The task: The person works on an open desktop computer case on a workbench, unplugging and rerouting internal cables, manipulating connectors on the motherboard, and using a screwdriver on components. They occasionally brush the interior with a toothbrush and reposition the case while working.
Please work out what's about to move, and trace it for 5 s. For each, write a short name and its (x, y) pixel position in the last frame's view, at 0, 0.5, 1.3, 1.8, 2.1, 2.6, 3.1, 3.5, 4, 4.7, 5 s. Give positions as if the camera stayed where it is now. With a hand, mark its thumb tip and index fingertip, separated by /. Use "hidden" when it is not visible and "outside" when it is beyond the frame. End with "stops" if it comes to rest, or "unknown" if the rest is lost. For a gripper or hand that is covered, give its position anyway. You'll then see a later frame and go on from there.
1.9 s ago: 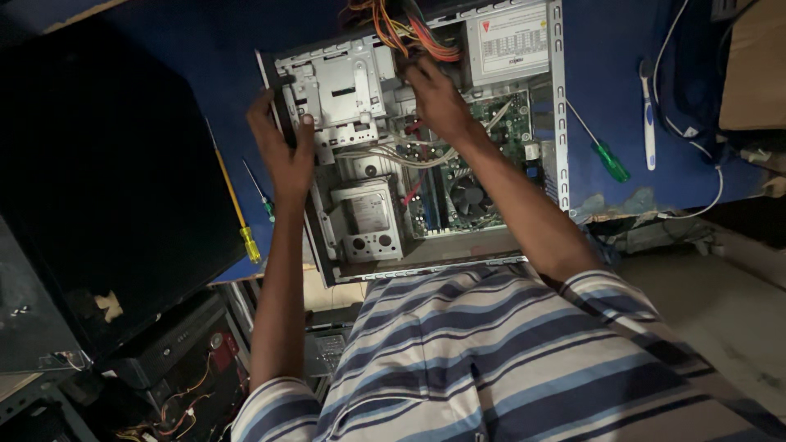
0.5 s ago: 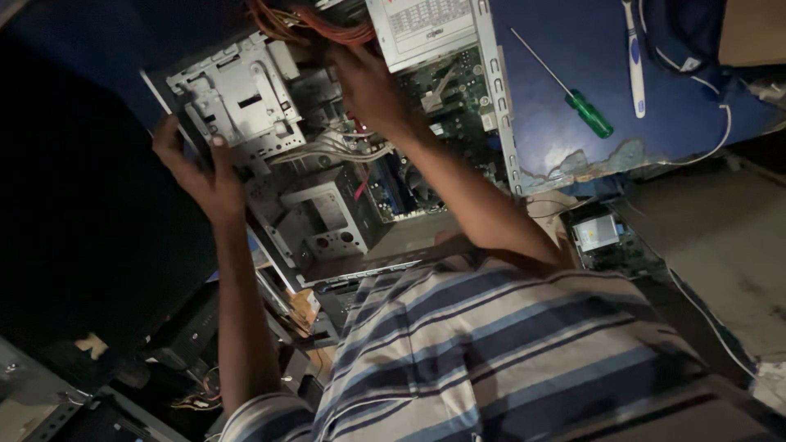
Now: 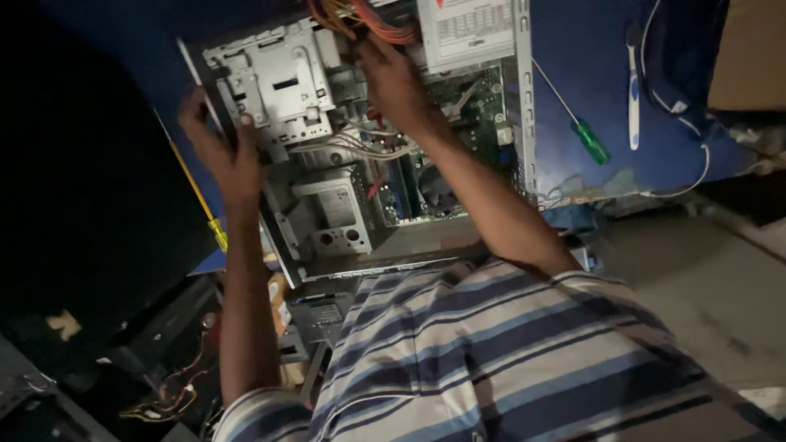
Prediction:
open desktop computer case: (375, 135) (385, 131) (390, 126) (389, 132) stops
red SATA data cable: (373, 188) (373, 188) (373, 188) (391, 169) (389, 153) (378, 164) (377, 153) (375, 148) (386, 120) (404, 111) (446, 126)
multicolored power supply cable bundle: (362, 22) (368, 15) (368, 43) stops
left hand: (245, 116)/(202, 89) (256, 113)/(210, 83) (263, 97)/(217, 75) (298, 141)/(273, 123) (356, 183)/(352, 167) (370, 176)/(364, 163) (364, 154)/(372, 156) (358, 155)/(362, 161) (386, 222)/(369, 190) (397, 230)/(381, 199) (392, 218)/(376, 185)
right hand: (363, 65)/(358, 52) (369, 57)/(367, 52) (399, 118)/(398, 114) (399, 166)/(400, 162) (404, 148)/(395, 152) (401, 153)/(396, 139) (377, 160)/(372, 151) (367, 154)/(366, 146) (368, 149)/(365, 144) (440, 195)/(430, 185) (464, 179)/(446, 154)

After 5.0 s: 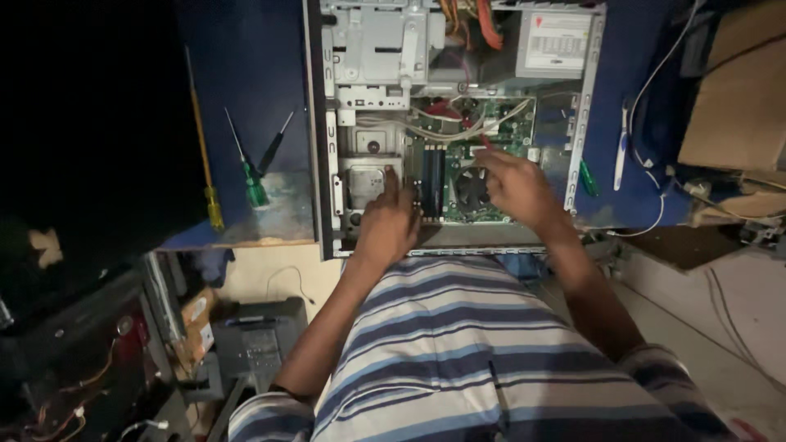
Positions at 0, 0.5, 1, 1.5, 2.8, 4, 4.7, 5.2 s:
red SATA data cable: (481, 139) (437, 109) stops
multicolored power supply cable bundle: (473, 25) (473, 25) outside outside (426, 30) (462, 65) (468, 71) (462, 66)
left hand: (416, 215)/(407, 180) (417, 201)/(405, 176) (414, 192)/(404, 176) (433, 22)/outside (386, 50)/(393, 37) (408, 53)/(413, 44) (407, 122)/(408, 109) (391, 167)/(399, 149)
right hand: (493, 187)/(479, 162) (473, 73)/(474, 74) outside outside (441, 29)/(435, 13) (474, 62)/(476, 46) (441, 154)/(435, 138) (420, 170)/(417, 159)

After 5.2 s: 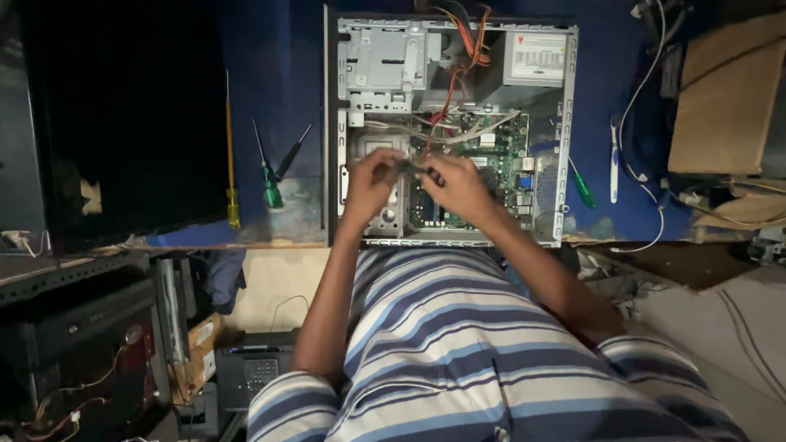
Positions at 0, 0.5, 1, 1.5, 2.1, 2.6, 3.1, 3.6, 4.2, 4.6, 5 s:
white and blue toothbrush: (614, 158) (614, 158) (614, 150) (518, 144) (503, 135) (512, 133) (506, 127) (505, 120) (508, 110) (495, 127) (542, 118)
multicolored power supply cable bundle: (457, 76) (465, 75) (470, 73) (470, 73) (472, 63) (471, 66) (472, 64) (471, 62) (471, 62) (467, 60) (464, 61)
left hand: (396, 173)/(403, 155) (449, 172)/(455, 155) (455, 141)/(452, 133) (452, 119)/(453, 114) (442, 119)/(451, 109) (447, 128)/(454, 116) (443, 121)/(450, 109) (446, 117)/(449, 111) (437, 120)/(436, 115) (433, 122)/(435, 111) (415, 121)/(418, 113)
right hand: (423, 174)/(420, 164) (463, 182)/(458, 168) (604, 165)/(621, 163) (544, 172)/(536, 168) (529, 158)/(527, 145) (537, 144)/(529, 140) (527, 132)/(529, 130) (521, 126)/(521, 122) (525, 121)/(524, 119) (517, 132)/(518, 127) (568, 136)/(562, 129)

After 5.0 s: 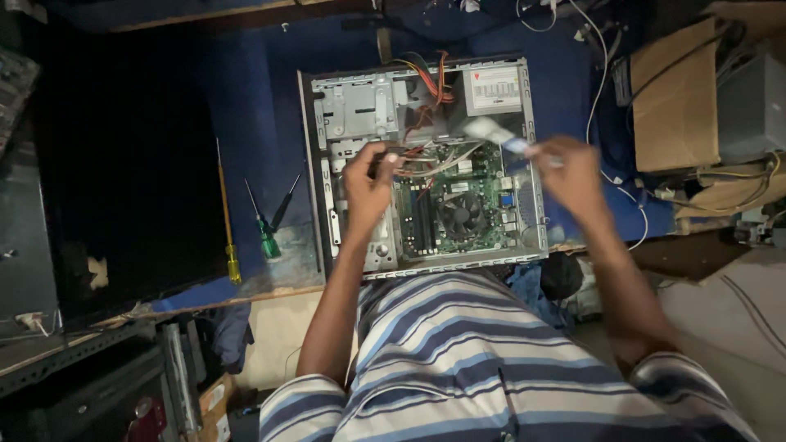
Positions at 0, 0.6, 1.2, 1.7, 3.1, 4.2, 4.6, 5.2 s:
open desktop computer case: (424, 167) (424, 167) (424, 167) (424, 167) (424, 167) (424, 167) (424, 167) (418, 140)
white and blue toothbrush: (508, 141) (583, 174) stops
multicolored power supply cable bundle: (430, 101) (423, 106) (439, 109) (436, 103) (435, 106) (434, 111) (438, 111) (462, 118)
left hand: (394, 159)/(396, 152) (378, 172)/(381, 162) (411, 198)/(416, 177) (398, 199)/(405, 177) (385, 204)/(388, 196) (368, 195)/(371, 190) (371, 208)/(365, 189) (337, 237)/(318, 220)
right hand: (536, 153)/(531, 148) (604, 156)/(607, 150) (427, 174)/(424, 170) (411, 151)/(408, 145) (386, 182)/(384, 179) (389, 189)/(381, 181) (388, 187)/(384, 184) (393, 216)/(384, 210)

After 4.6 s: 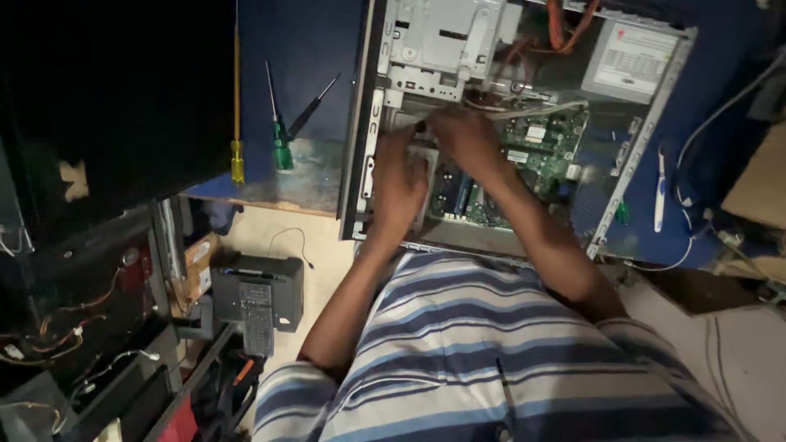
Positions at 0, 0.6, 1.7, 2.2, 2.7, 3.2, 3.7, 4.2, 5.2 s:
open desktop computer case: (506, 129) (503, 102) (505, 101) (503, 104) (501, 105) (502, 106) (503, 108) (501, 121) (501, 126)
multicolored power supply cable bundle: (534, 49) (556, 56) (564, 60) (564, 61) (565, 61) (567, 66) (569, 57) (552, 42) (552, 42)
left hand: (412, 158)/(412, 132) (365, 181)/(347, 153) (359, 187)/(351, 159) (366, 189)/(350, 156) (365, 192)/(352, 162) (365, 191)/(351, 161) (367, 190)/(354, 160) (365, 177)/(351, 145) (431, 146)/(437, 138)
right hand: (435, 127)/(432, 121) (429, 159)/(420, 147) (431, 153)/(422, 144) (434, 151)/(426, 143) (445, 162)/(422, 138) (444, 165)/(429, 146) (427, 144)/(423, 133) (462, 160)/(453, 147) (467, 146)/(458, 159)

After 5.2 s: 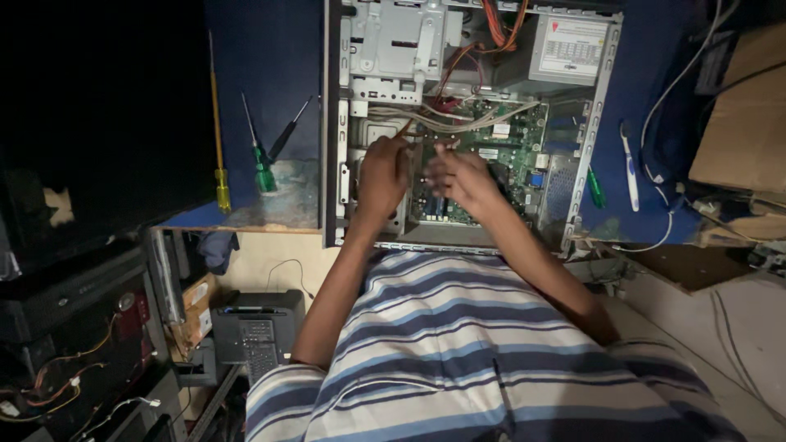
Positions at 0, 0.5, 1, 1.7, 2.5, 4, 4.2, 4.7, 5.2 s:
open desktop computer case: (464, 125) (464, 125) (469, 120) (466, 133) (464, 138) stops
red SATA data cable: (447, 106) (428, 127) (395, 135) (405, 156) (401, 157) (391, 149) (392, 153) (390, 137) (387, 116)
left hand: (404, 153)/(409, 144) (393, 153)/(394, 134) (337, 189)/(324, 164) (355, 210)/(331, 183) (356, 211)/(332, 184) (354, 210)/(334, 184) (356, 212)/(335, 185) (356, 211)/(336, 186) (405, 171)/(393, 138)
right hand: (440, 151)/(434, 164) (415, 139)/(413, 138) (397, 157)/(396, 151) (402, 172)/(405, 167) (401, 173)/(403, 167) (389, 170)/(392, 159) (394, 172)/(399, 167) (391, 167)/(395, 157) (413, 162)/(406, 153)

